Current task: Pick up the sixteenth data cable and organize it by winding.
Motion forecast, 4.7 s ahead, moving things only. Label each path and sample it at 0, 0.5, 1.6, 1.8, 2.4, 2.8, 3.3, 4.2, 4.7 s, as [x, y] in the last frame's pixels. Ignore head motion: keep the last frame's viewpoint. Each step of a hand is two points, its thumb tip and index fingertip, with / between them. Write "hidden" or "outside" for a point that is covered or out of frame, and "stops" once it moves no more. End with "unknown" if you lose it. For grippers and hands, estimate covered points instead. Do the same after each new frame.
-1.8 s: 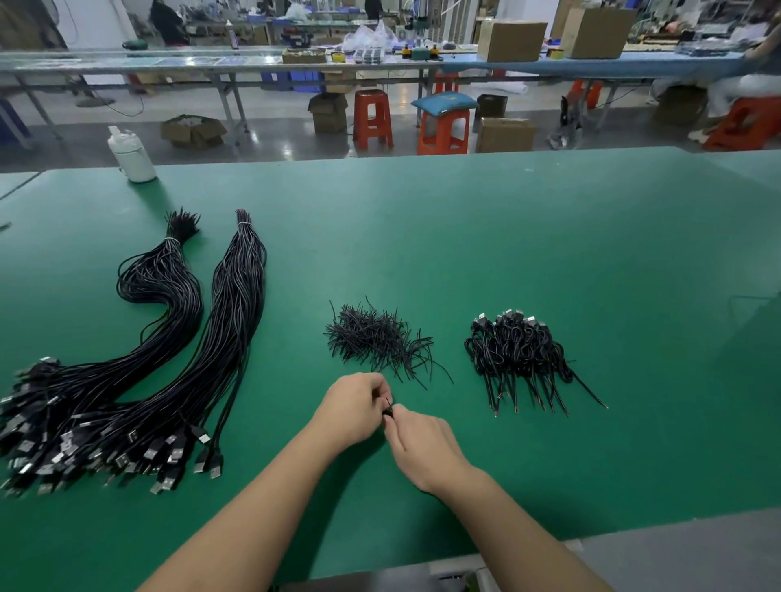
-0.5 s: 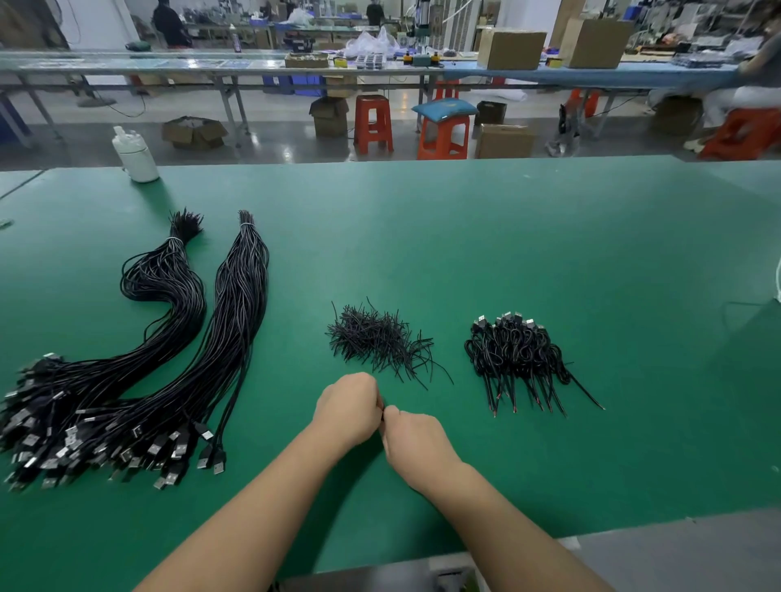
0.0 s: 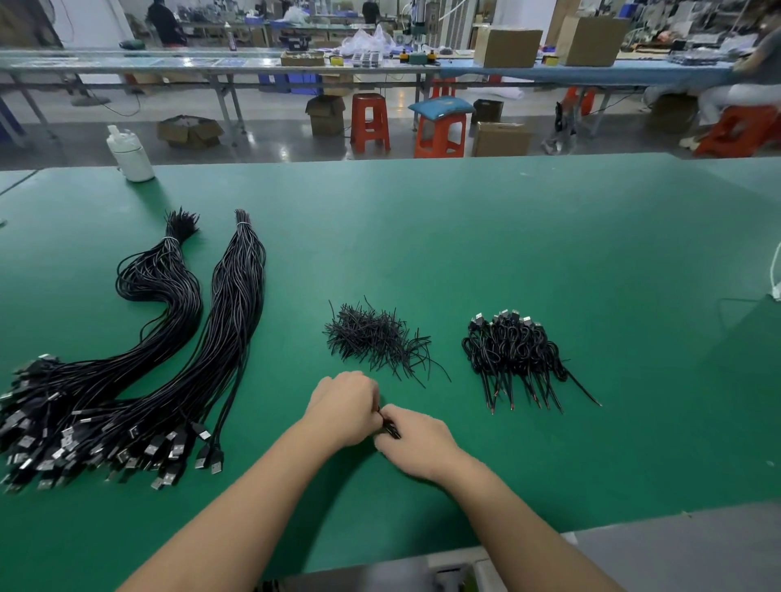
black USB data cable: [389, 426] [406, 406] [407, 396] [392, 386] [405, 394] [396, 394] [388, 385] [403, 392] [446, 365]
left hand: [373, 409]/[370, 409] [388, 380]/[387, 379] [389, 386]/[391, 388] [376, 376]/[375, 381] [382, 385]/[383, 390] [382, 378]/[382, 385] [371, 375]/[373, 380] [395, 378]/[387, 374] [319, 383]/[314, 383]
right hand: [379, 433]/[384, 434] [391, 382]/[383, 389] [395, 371]/[397, 371] [396, 395]/[380, 376] [398, 385]/[386, 379] [395, 371]/[389, 384] [392, 399]/[378, 374] [397, 380]/[386, 398] [437, 354]/[446, 369]

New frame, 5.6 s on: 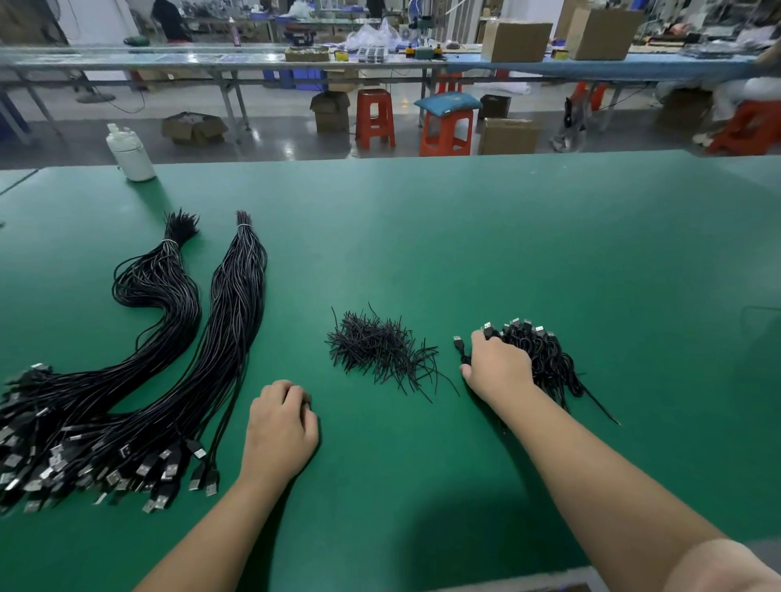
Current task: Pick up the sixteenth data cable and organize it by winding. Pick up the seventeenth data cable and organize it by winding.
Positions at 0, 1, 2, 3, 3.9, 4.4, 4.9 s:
black USB data cable: [471, 369] [494, 371] stops
black USB data cable: hidden hidden [222, 398] [300, 389] [323, 407] [350, 466] [336, 434]
left hand: [302, 412]/[303, 408] [299, 417]/[299, 411] [218, 419]/[222, 391] [346, 403]/[320, 434] [367, 382]/[399, 380] [345, 376]/[375, 406] [352, 399]/[378, 402]
right hand: [466, 361]/[484, 350] [396, 410]/[399, 422] [393, 416]/[397, 429] [393, 415]/[395, 430] [375, 412]/[368, 434] [373, 397]/[387, 432] [357, 395]/[366, 436]

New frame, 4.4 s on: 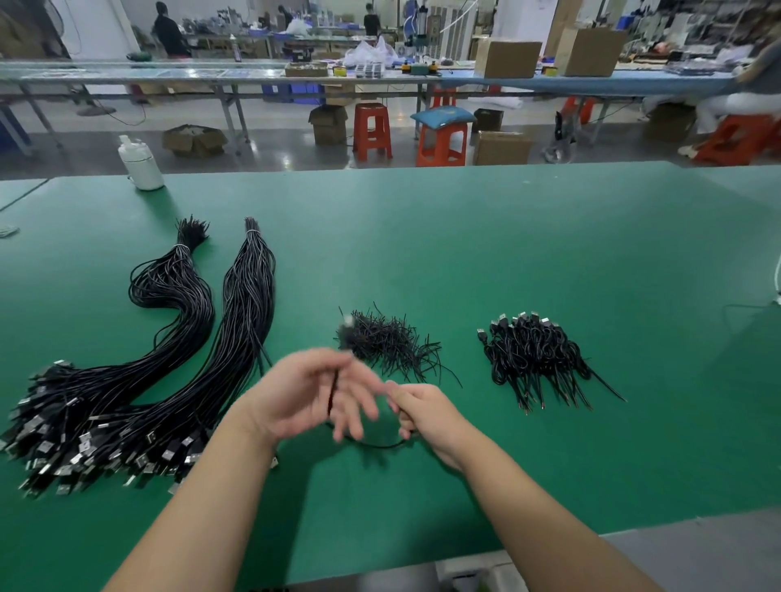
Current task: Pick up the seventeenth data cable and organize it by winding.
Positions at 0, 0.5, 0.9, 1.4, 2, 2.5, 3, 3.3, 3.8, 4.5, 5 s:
black USB data cable: [366, 442] [351, 416] [334, 382] [369, 390] [364, 390] [350, 399] [378, 413] [385, 415] [383, 420] [394, 400] [395, 389]
left hand: [362, 358]/[389, 385] [364, 385]/[388, 388] [312, 337]/[340, 332] [358, 374]/[371, 383] [362, 393]/[368, 414] [357, 363]/[371, 371] [392, 384]/[406, 406] [399, 388]/[414, 412] [394, 393]/[407, 421] [386, 377]/[400, 404] [407, 382]/[384, 387]
right hand: [384, 383]/[397, 414] [370, 380]/[380, 416] [361, 404]/[373, 436] [375, 387]/[389, 414] [378, 387]/[384, 414] [356, 437]/[350, 444] [362, 436]/[365, 418] [373, 438]/[388, 431] [378, 442]/[394, 435] [387, 406]/[399, 402] [396, 401]/[400, 398]

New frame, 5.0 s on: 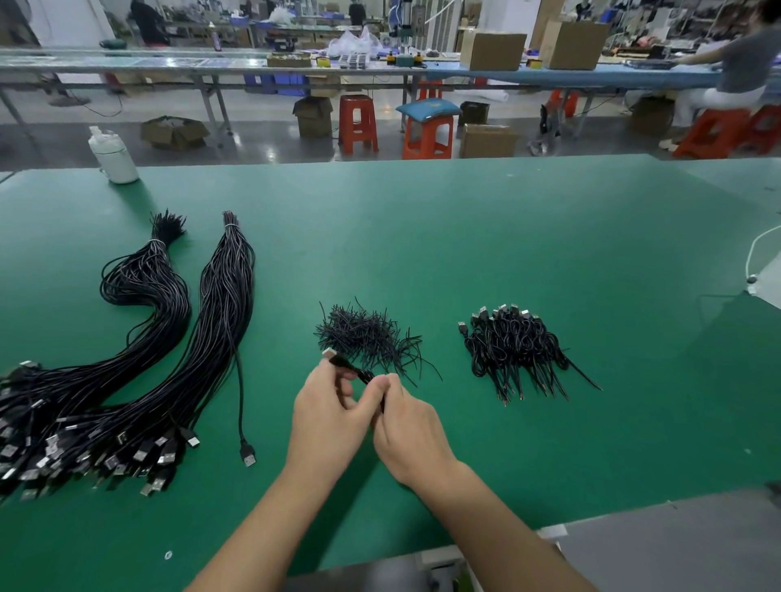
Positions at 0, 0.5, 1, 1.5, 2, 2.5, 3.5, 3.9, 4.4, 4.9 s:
black USB data cable: [371, 383] [364, 398] [369, 389] [412, 366] [402, 369] [391, 376] [393, 396] [383, 400] [369, 402] [364, 408]
black twist tie: hidden hidden hidden hidden hidden [357, 369] [393, 386] [389, 389] [370, 399] hidden
left hand: [382, 376]/[360, 381] [379, 401]/[370, 404] [376, 383]/[369, 393] [368, 361]/[368, 359] [374, 360]/[367, 362] [350, 368]/[357, 367] [375, 385]/[386, 387] [376, 381]/[383, 390] [366, 385]/[368, 396] [376, 386]/[359, 407]
right hand: [373, 396]/[378, 392] [369, 423]/[371, 426] [367, 411]/[364, 414] [406, 382]/[406, 403] [398, 382]/[400, 404] [391, 388]/[392, 410] [392, 392]/[390, 408] [383, 397]/[391, 418] [367, 406]/[378, 411] [364, 411]/[377, 415]

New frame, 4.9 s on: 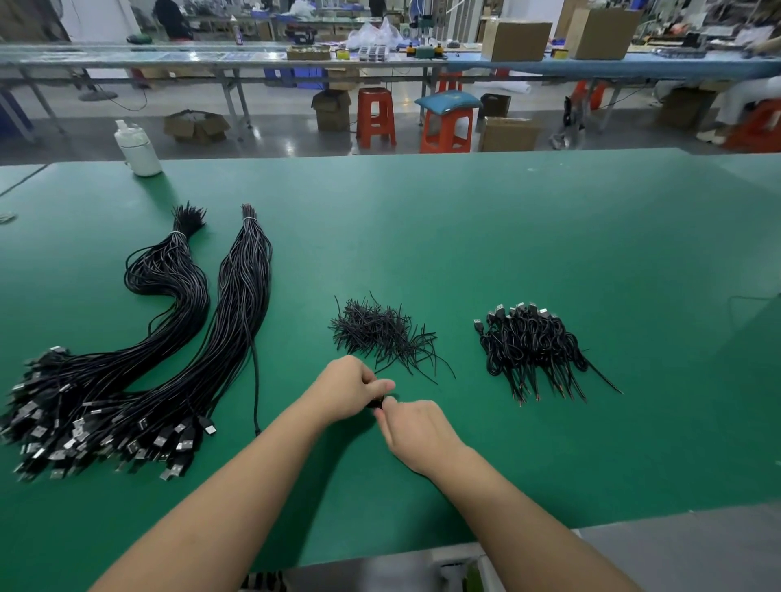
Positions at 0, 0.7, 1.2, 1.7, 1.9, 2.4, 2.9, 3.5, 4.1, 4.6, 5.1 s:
black USB data cable: [377, 403] [377, 413] [359, 384] [385, 386] [388, 390] [389, 371] [396, 384] [399, 389] [395, 385] [392, 374] [391, 393]
black twist tie: hidden hidden [354, 383] [377, 378] [380, 382] [379, 371] [385, 371] [394, 372] [391, 373] [385, 373] [397, 375]
left hand: [390, 381]/[372, 402] [365, 410]/[359, 422] [348, 381]/[351, 390] [373, 378]/[372, 385] [372, 382]/[373, 386] [374, 369]/[373, 376] [376, 371]/[379, 376] [380, 375]/[384, 381] [384, 373]/[389, 376] [376, 373]/[380, 378] [389, 375]/[391, 373]
right hand: [376, 405]/[390, 410] [375, 415]/[390, 419] [405, 370]/[393, 374] [378, 372]/[376, 374] [381, 366]/[387, 365] [383, 383]/[382, 373] [395, 373]/[386, 369] [397, 365]/[388, 378] [403, 387]/[396, 371] [393, 386]/[384, 373] [399, 366]/[380, 389]

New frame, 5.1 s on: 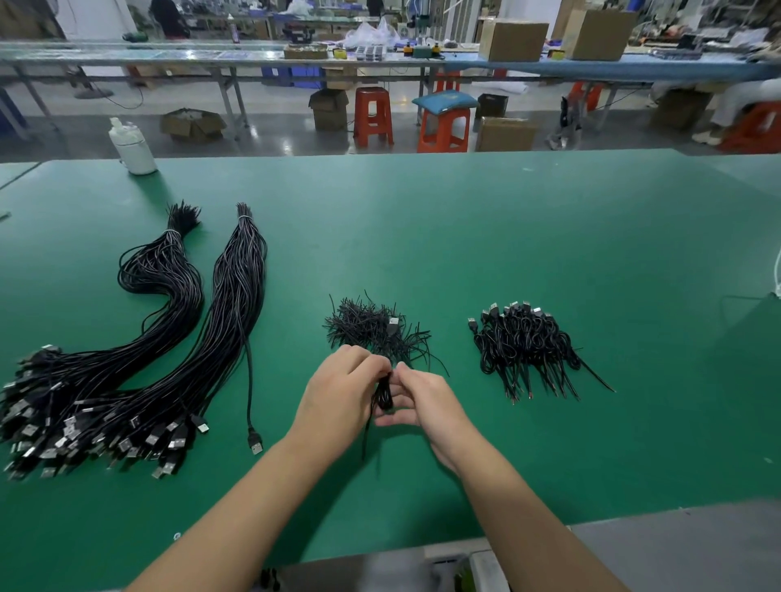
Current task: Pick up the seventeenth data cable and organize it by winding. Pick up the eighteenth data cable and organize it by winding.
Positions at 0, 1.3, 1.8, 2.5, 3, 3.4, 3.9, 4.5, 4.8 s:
black USB data cable: [383, 391] [468, 352] stops
black USB data cable: [250, 372] [250, 372] [250, 372] [246, 380] [270, 376] [308, 392] [319, 417] [315, 399] [322, 399]
left hand: [381, 373]/[384, 371] [316, 392]/[314, 385] [313, 399]/[312, 392] [238, 396]/[260, 383] [271, 392]/[284, 388] [360, 377]/[360, 385] [373, 404]/[382, 421] [376, 348]/[376, 364] [383, 360]/[398, 368]
right hand: [392, 365]/[373, 387] [472, 344]/[484, 348] [383, 377]/[383, 376] [384, 388]/[380, 390] [384, 385]/[380, 390] [386, 384]/[378, 387] [377, 383]/[375, 392] [378, 384]/[384, 398] [384, 385]/[375, 382]

